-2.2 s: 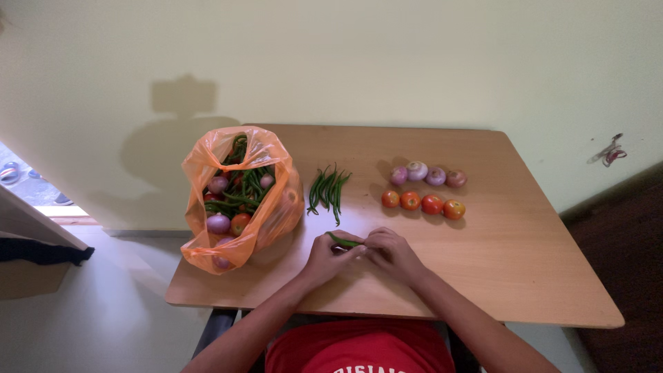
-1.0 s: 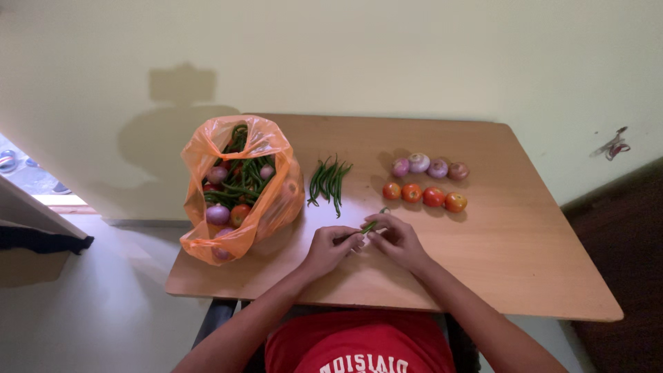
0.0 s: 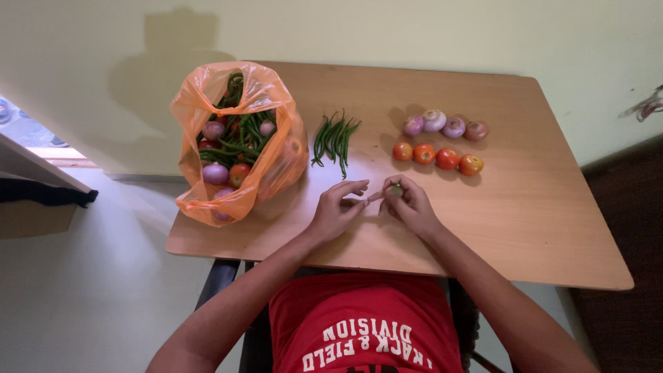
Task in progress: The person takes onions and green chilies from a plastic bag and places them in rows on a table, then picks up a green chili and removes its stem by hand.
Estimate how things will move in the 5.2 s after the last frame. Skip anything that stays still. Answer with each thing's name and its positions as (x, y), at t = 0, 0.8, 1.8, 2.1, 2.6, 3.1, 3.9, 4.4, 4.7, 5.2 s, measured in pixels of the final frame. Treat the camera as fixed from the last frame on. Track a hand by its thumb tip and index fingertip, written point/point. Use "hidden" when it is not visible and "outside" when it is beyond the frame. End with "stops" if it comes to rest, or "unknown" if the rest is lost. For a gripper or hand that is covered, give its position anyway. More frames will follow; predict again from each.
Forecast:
green chili: (395, 191) (387, 190) (356, 187) (356, 192) (351, 195) (349, 195) (370, 188) (383, 192) (392, 195) (392, 182)
left hand: (365, 203)/(369, 181) (369, 206)/(371, 196) (367, 203)/(366, 198) (368, 205)/(367, 197) (368, 207)/(367, 200) (367, 206)/(367, 199) (359, 194)/(355, 190) (365, 205)/(367, 196) (367, 206)/(372, 197) (361, 195)/(362, 187)
right hand: (389, 190)/(385, 188) (379, 199)/(378, 188) (375, 209)/(375, 201) (374, 206)/(374, 200) (371, 208)/(371, 202) (371, 206)/(371, 202) (393, 185)/(386, 185) (391, 196)/(384, 181) (384, 202)/(380, 197) (394, 188)/(391, 183)

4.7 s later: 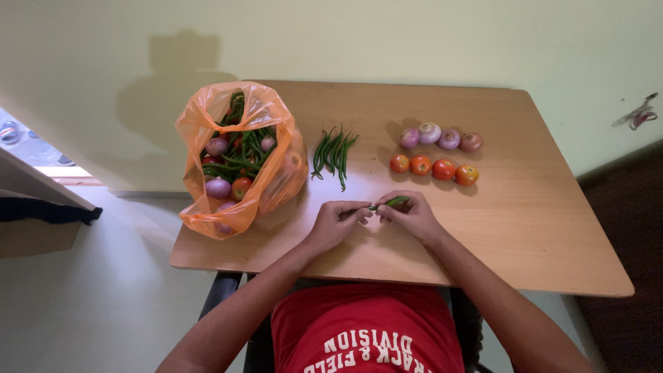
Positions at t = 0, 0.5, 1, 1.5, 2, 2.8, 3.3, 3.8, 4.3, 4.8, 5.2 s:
green chili: (391, 202) (390, 190) (385, 202) (387, 197) (386, 204) (390, 195) (389, 196) (384, 200) (381, 186) (369, 202) (354, 206)
left hand: (366, 214)/(371, 204) (360, 203)/(361, 195) (363, 210)/(366, 204) (360, 205)/(363, 205) (367, 215)/(367, 207) (377, 224)/(371, 209) (373, 217)/(369, 215) (371, 214)/(373, 203) (367, 211)/(363, 194) (366, 208)/(367, 201) (365, 209)/(367, 201)
right hand: (382, 210)/(379, 205) (392, 195)/(389, 190) (382, 208)/(380, 202) (403, 186)/(399, 189) (391, 198)/(389, 197) (391, 196)/(391, 192) (393, 193)/(394, 192) (383, 205)/(379, 201) (393, 190)/(394, 188) (376, 209)/(375, 202) (373, 213)/(373, 206)

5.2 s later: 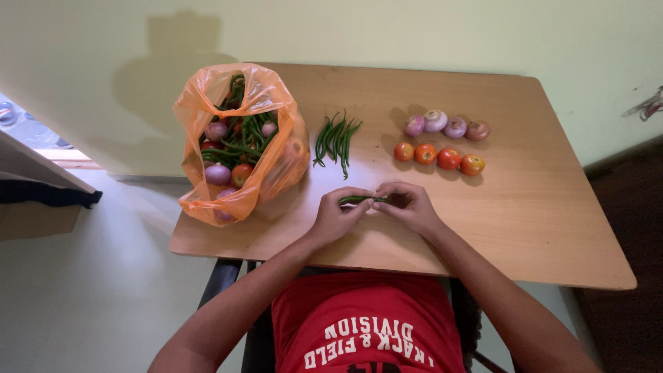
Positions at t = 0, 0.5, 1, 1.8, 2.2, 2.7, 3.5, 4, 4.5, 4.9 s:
green chili: (358, 198) (356, 203) (363, 198) (383, 193) (390, 192) (398, 190) (403, 184) (378, 201) (390, 187) (396, 186)
left hand: (369, 202)/(372, 193) (370, 204)/(372, 194) (370, 202)/(374, 193) (372, 206)/(369, 188) (374, 214)/(373, 200) (370, 199)/(371, 193) (366, 194)/(372, 188) (383, 211)/(382, 190) (372, 203)/(377, 188) (368, 202)/(374, 190)
right hand: (377, 206)/(377, 199) (375, 207)/(380, 199) (388, 192)/(388, 189) (397, 178)/(396, 180) (409, 172)/(405, 175) (413, 169)/(410, 172) (422, 167)/(418, 167) (389, 200)/(386, 194) (407, 169)/(406, 176) (416, 167)/(413, 169)

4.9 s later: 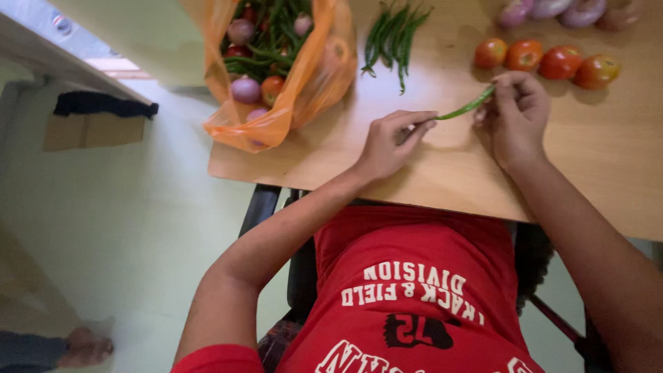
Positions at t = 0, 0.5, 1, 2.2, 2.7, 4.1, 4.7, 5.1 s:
green chili: (468, 107) (456, 94) (395, 36) (376, 62) stops
left hand: (426, 127)/(436, 112) (429, 128)/(433, 118) (388, 79)/(394, 67) (420, 84)/(409, 71) (278, 51)/(259, 51) (253, 41)/(244, 24) (258, 57)/(252, 52) (256, 55)/(254, 46)
right hand: (501, 79)/(497, 82) (459, 108)/(467, 71) (457, 109)/(457, 81) (453, 115)/(449, 93) (431, 129)/(428, 113) (436, 133)/(432, 126) (439, 135)/(434, 129) (438, 140)/(435, 134)

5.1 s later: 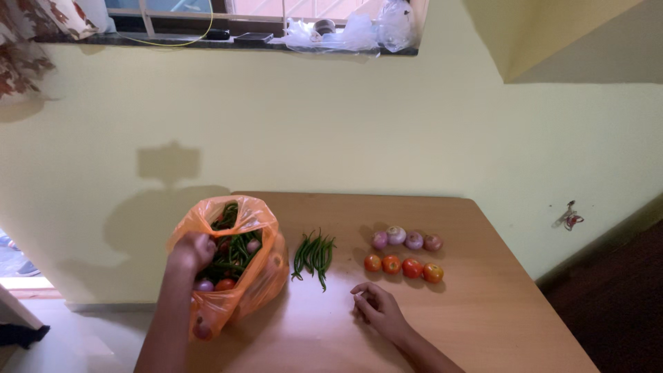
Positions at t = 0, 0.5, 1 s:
left hand: (213, 245)/(210, 239) (216, 233)/(209, 236) (235, 231)/(226, 236)

